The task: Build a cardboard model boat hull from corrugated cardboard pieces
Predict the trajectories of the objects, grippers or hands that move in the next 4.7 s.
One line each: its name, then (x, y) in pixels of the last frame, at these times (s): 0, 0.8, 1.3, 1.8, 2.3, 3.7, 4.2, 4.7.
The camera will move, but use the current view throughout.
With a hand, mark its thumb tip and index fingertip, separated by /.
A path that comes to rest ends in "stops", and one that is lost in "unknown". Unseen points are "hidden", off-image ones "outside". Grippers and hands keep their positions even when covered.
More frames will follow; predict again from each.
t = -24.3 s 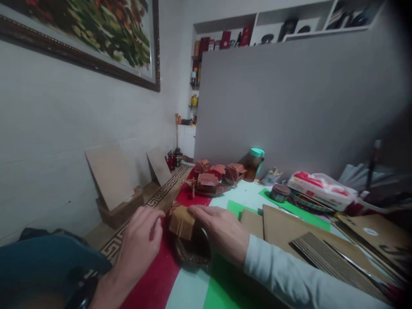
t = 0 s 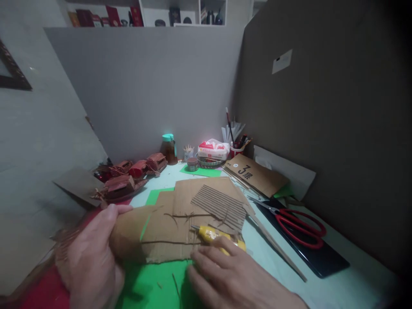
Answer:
curved brown cardboard piece: (132, 233) (124, 228) (114, 227) (118, 231) (125, 233) (150, 226) (159, 228) (168, 230)
left hand: (118, 206)/(128, 208) (113, 205)/(117, 205) (96, 207)/(103, 205) (102, 208)/(110, 206) (113, 209)/(118, 206) (143, 207)/(140, 199) unknown
right hand: (198, 276)/(195, 277) (167, 243)/(169, 238) outside/(136, 291) outside (169, 241)/(173, 234) (204, 297)/(199, 272) (222, 234)/(221, 237) (268, 233)/(261, 238)

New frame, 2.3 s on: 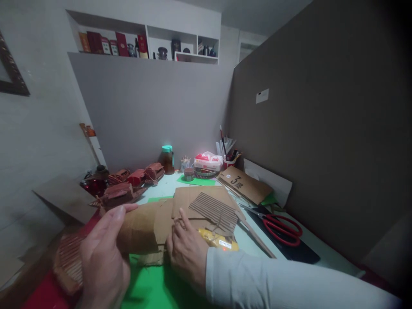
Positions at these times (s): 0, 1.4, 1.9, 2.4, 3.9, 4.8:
curved brown cardboard piece: (140, 228) (157, 227) (165, 228) (173, 230) hidden (171, 233)
left hand: (131, 207)/(133, 206) (152, 209)/(147, 203) unknown
right hand: (169, 245)/(172, 238) (205, 286)/(200, 267) (218, 236)/(217, 239) (256, 229)/(251, 234) (228, 209)/(225, 213) (279, 251)/(273, 252)

